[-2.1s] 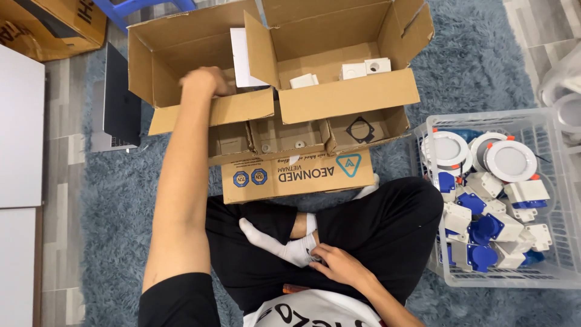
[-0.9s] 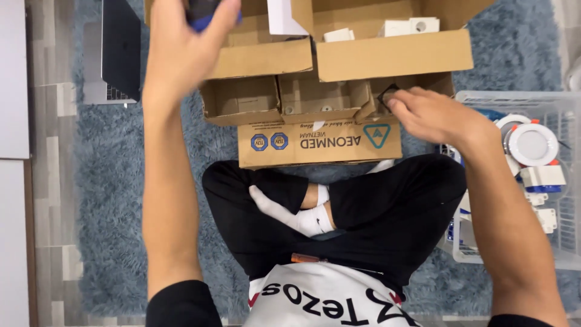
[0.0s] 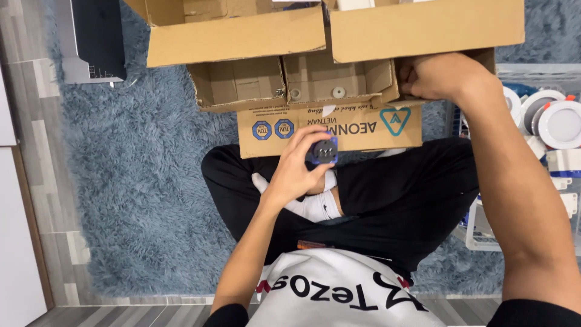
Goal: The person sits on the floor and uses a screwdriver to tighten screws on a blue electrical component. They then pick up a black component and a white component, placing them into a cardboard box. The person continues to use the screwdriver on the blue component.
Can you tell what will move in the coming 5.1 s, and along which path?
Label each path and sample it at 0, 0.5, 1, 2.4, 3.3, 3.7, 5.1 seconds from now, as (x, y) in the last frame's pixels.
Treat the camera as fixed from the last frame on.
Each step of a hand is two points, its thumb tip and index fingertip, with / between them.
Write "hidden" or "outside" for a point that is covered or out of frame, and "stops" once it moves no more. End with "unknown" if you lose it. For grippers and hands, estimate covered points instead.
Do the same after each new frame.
blue socket with black terminal core: (323, 151) (329, 143) (329, 140) (328, 139) (327, 141) (327, 141) (329, 145)
black rubber gasket: hidden hidden (433, 85) (328, 139) (327, 139) (327, 140) (329, 145)
left hand: (331, 164)/(329, 138) (338, 160)/(325, 125) (327, 159)/(308, 131) (314, 149)/(324, 151) (315, 145)/(323, 147) (318, 150)/(321, 149) (326, 159)/(323, 126)
right hand: (409, 89)/(403, 85) (415, 90)/(414, 88) (462, 88)/(448, 84) (342, 149)/(340, 148) (337, 146)/(337, 143) (338, 148)/(337, 146) (342, 154)/(338, 153)

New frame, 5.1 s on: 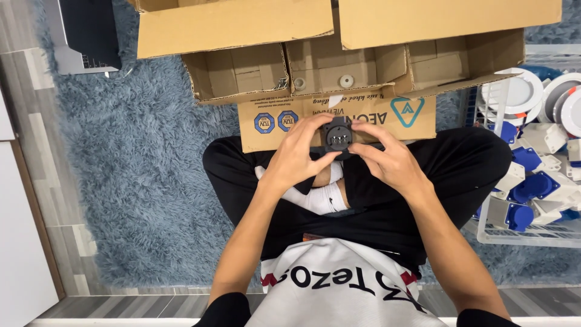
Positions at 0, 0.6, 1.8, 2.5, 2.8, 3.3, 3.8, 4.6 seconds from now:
blue socket with black terminal core: (339, 138) (344, 158) (303, 197) (297, 195) (288, 189) (290, 171) (318, 143) (344, 139)
black rubber gasket: (339, 138) (344, 156) (302, 196) (296, 194) (286, 189) (294, 171) hidden hidden
white socket housing: hidden hidden outside outside (477, 41) (354, 155) (348, 134) (347, 130)
left hand: (336, 152)/(333, 117) (347, 171)/(337, 137) (311, 207)/(297, 182) (306, 208)/(295, 181) (297, 206)/(280, 166) (296, 189)/(286, 145) (331, 162)/(310, 121) (348, 155)/(349, 118)
right hand: (353, 147)/(349, 146) (363, 166)/(357, 169) outside outside (452, 86)/(507, 23) (375, 169)/(359, 141) (347, 147)/(358, 128) (339, 148)/(360, 111)

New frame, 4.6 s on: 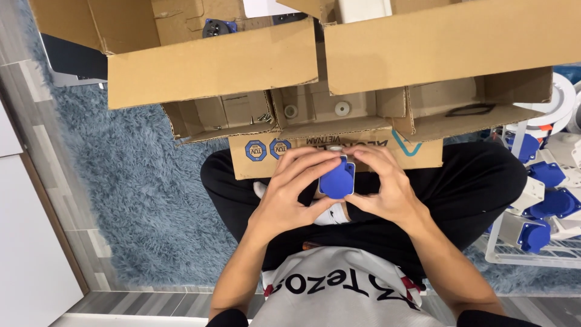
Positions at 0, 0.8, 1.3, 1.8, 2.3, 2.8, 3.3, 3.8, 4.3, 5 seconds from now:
blue socket with black terminal core: (337, 179) (325, 215) (289, 223) (267, 234) (277, 239) (297, 237) (300, 237) (290, 234) (299, 241) (316, 251)
white socket housing: (340, 169) (321, 186) (290, 194) (269, 203) (275, 209) (295, 208) (302, 209) (296, 206) (303, 211) (316, 218)
small white threaded cap: (290, 111) (290, 111) (304, 118) (320, 127) (340, 137) (358, 203) (344, 209) (336, 212) (329, 218) (344, 206)
left hand: (341, 196)/(341, 161) (336, 225)/(317, 171) (300, 230)/(284, 185) (279, 239)/(258, 189) (288, 244)/(261, 199) (306, 243)/(283, 192) (307, 245)/(291, 187) (301, 236)/(287, 183) (317, 250)/(295, 190) (337, 255)/(309, 198)
right hand: (333, 183)/(354, 149) (329, 226)/(334, 192) (308, 132)/(308, 116) (292, 112)/(335, 123) (331, 154)/(339, 146) (354, 213)/(358, 204) (346, 219)/(343, 209) (337, 222)/(335, 215) (330, 229)/(327, 225) (346, 213)/(343, 203)

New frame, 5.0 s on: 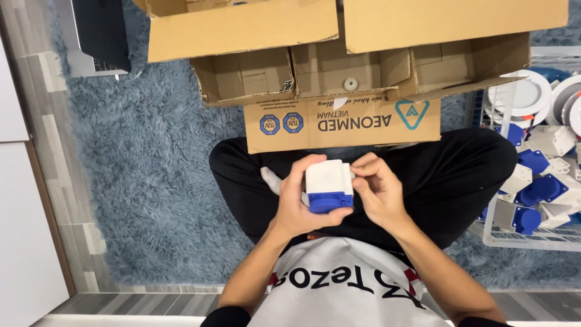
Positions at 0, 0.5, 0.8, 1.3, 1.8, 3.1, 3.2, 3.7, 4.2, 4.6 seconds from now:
blue socket with black terminal core: (330, 202) (351, 209) (343, 157) (335, 130) stops
white socket housing: (328, 179) (347, 187) (337, 141) (329, 127) (327, 134) stops
orange-handled screwdriver: (316, 235) (316, 235) (316, 235) (319, 234) (323, 233) (400, 134) (407, 142) (357, 111) (421, 136) (415, 199)
small metal screw: hidden hidden hidden hidden hidden hidden hidden hidden (304, 116) (298, 182)
left hand: (349, 210)/(322, 157) (370, 209)/(352, 164) (358, 162)/(330, 125) (351, 132)/(320, 108) (284, 165)/(275, 151) (266, 176)/(258, 174) (267, 176)/(259, 174) (267, 174)/(260, 173) (251, 175)/(245, 169) (306, 190)/(296, 165)
right hand: (355, 177)/(351, 170) (378, 167)/(357, 177) (342, 191)/(340, 190) (314, 236)/(316, 232) (323, 239)/(322, 230) (427, 120)/(390, 133) (430, 126)/(400, 141) (382, 104)/(373, 111) (504, 149)/(458, 143) (492, 220)/(522, 203)

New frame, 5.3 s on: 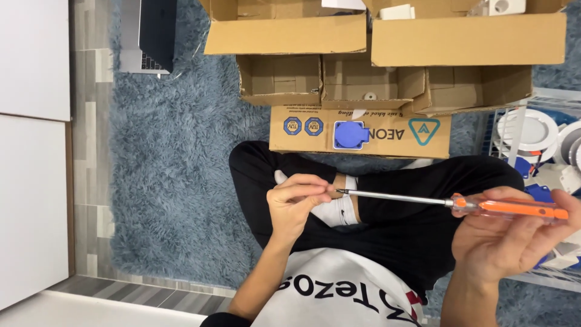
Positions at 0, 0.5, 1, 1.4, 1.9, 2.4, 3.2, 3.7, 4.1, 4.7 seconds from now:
orange-handled screwdriver: (456, 203) (445, 195) (475, 173) (461, 129) (421, 118) (404, 113) (406, 108) (407, 114) stops
small metal screw: (341, 191) (336, 188) (352, 174) (375, 147) (376, 139) (377, 138) (375, 134) (373, 133) stops
left hand: (331, 197)/(325, 192) (335, 197)/(329, 191) (349, 191)/(346, 157) (349, 153)/(351, 123) (359, 154)/(351, 128) (363, 156)/(355, 121) (364, 159)/(355, 123) stops
right hand: (536, 213)/(552, 196) (518, 199)/(529, 186) (513, 170)/(538, 151) (479, 125)/(563, 83) (423, 117)/(469, 69) (389, 119)/(408, 71) (395, 118)/(406, 69) (388, 128)/(413, 71) (404, 125)/(409, 75) (390, 128)/(412, 74)

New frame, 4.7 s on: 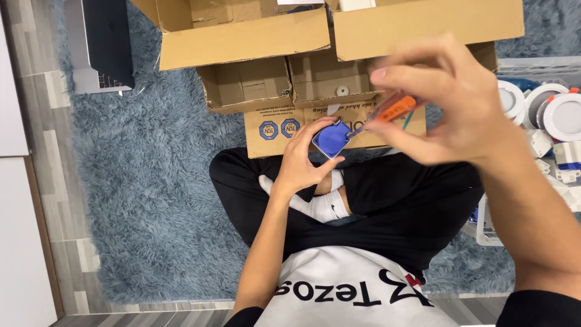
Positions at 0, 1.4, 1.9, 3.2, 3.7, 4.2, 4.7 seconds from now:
white socket housing: (331, 142) (332, 142) (331, 143) (332, 141) (325, 142) (316, 148) (316, 148)
orange-handled screwdriver: (379, 115) (376, 121) (376, 119) (374, 116) (415, 96) (276, 88) (287, 83)
right hand: (366, 128)/(381, 73) (385, 134)/(376, 93) (342, 121)/(374, 85) (380, 125)/(383, 82) (435, 101)/(464, 49) (292, 84)/(307, 63) (300, 75)/(311, 54)

